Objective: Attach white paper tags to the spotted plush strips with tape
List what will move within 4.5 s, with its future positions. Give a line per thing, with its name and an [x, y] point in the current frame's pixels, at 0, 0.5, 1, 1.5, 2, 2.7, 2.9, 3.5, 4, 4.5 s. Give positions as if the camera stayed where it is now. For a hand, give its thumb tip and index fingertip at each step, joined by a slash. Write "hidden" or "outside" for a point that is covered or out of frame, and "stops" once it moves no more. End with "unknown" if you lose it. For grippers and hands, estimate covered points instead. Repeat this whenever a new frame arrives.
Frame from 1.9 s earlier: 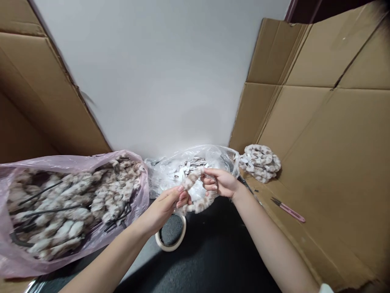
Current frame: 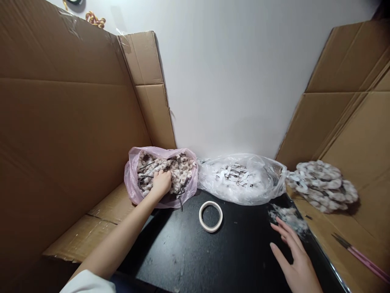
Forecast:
spotted plush strip: hidden [162, 159] [214, 161] [210, 196] [206, 207] [202, 209] stops
left hand: [174, 178]/[172, 173] [167, 145]/[166, 148] [211, 153]/[209, 155] [226, 193]/[220, 202] [231, 196]/[218, 204] stops
right hand: [272, 241]/[270, 226] [268, 204]/[264, 193] [219, 180]/[214, 179] [231, 185]/[234, 196] [230, 193]/[237, 202] [230, 195]/[237, 205] [231, 194]/[237, 203] [237, 193]/[241, 201] [236, 192]/[236, 199] [234, 190]/[238, 198]

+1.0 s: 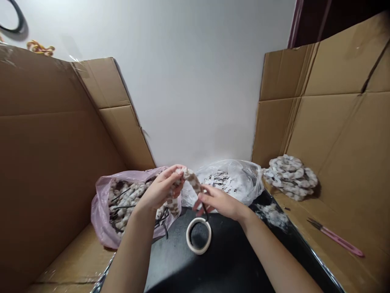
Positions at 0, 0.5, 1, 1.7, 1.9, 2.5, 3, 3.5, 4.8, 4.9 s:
spotted plush strip: [191, 177] [192, 216] [189, 229] [185, 232] [184, 234] [186, 233] [185, 233] [185, 234] stops
left hand: [184, 170]/[184, 172] [208, 208]/[204, 218] [212, 210]/[202, 222] stops
right hand: [198, 197]/[195, 195] [211, 198]/[217, 209] [212, 206]/[220, 214] [212, 209]/[221, 217] [214, 207]/[221, 215] [219, 204]/[224, 212] [218, 203]/[219, 211] [216, 202]/[221, 209] [222, 204]/[226, 211] [221, 204]/[223, 210]

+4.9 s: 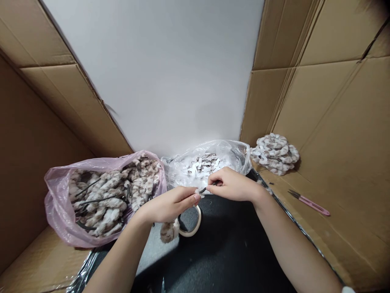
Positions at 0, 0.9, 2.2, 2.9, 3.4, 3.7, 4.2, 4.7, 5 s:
right hand: [210, 188]/[213, 195] [198, 191]/[208, 198] [200, 195]/[207, 201] [203, 185]/[211, 192] [203, 184]/[212, 191] [201, 188]/[208, 195] [201, 192]/[209, 198] [199, 192]/[208, 198] [205, 185]/[212, 193]

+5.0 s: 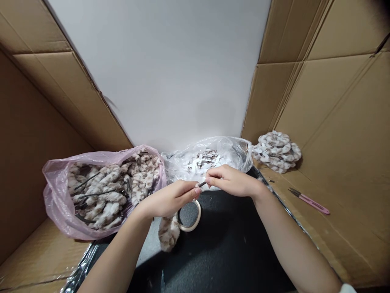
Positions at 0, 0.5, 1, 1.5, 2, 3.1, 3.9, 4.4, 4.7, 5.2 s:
spotted plush strip: [169, 230] [169, 230] [168, 231] [169, 232] [169, 232] [170, 232] [170, 229] [171, 218] [154, 191] [151, 173]
left hand: [203, 190]/[192, 202] [203, 191]/[193, 203] [205, 193]/[194, 205] [204, 192]/[194, 204] [204, 191]/[195, 203] [202, 189]/[193, 201] [200, 185]/[195, 198] [186, 165]/[182, 182] [116, 147]/[128, 158] [65, 155]/[75, 160]
right hand: [205, 181]/[212, 189] [204, 184]/[215, 191] [203, 186]/[215, 192] [203, 183]/[213, 191] [202, 184]/[212, 191] [192, 185]/[202, 188] [198, 185]/[195, 187] [190, 193]/[190, 174] [172, 231]/[174, 216] [189, 178]/[196, 184]

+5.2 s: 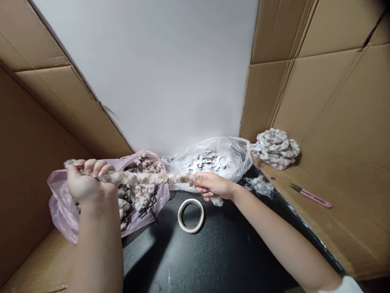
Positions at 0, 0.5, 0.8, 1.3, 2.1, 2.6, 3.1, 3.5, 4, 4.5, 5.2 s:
spotted plush strip: [152, 177] [159, 192] [167, 196] [182, 206] [202, 174] [215, 151] [191, 205] [202, 201] [196, 201] stops
left hand: [69, 165]/[79, 169] [100, 157]/[110, 164] [118, 153]/[127, 163] [173, 175]/[165, 183] [196, 176]/[187, 190] [170, 159]/[168, 164] [175, 158]/[177, 164] [208, 177]/[203, 177] [200, 171]/[200, 182] stops
right hand: [190, 181]/[197, 186] [191, 209]/[191, 201] [200, 223]/[197, 213] [210, 181]/[213, 183] [240, 152]/[241, 154] [260, 137]/[263, 136] [207, 170]/[203, 165] [202, 174]/[202, 171] [211, 163]/[209, 154] [206, 159]/[203, 161] [229, 154]/[231, 160]

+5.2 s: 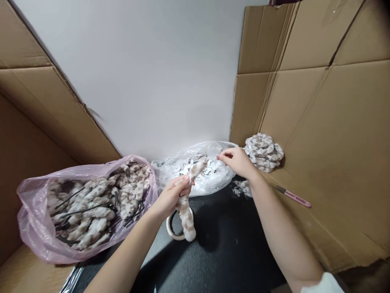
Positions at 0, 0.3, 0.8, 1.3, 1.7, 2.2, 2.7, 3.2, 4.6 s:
left hand: [190, 176]/[191, 185] [193, 178]/[193, 187] [197, 181]/[195, 190] [196, 180]/[194, 191] [196, 182]/[194, 192] [194, 181]/[193, 191] [195, 182]/[193, 192] [196, 182]/[194, 191] [192, 180]/[191, 190]
right hand: [218, 159]/[220, 164] [238, 164]/[236, 163] [201, 180]/[199, 174] [246, 174]/[242, 168] [209, 178]/[208, 177] [235, 173]/[232, 174] [213, 176]/[212, 180] [215, 177]/[214, 178] [208, 167]/[214, 176]

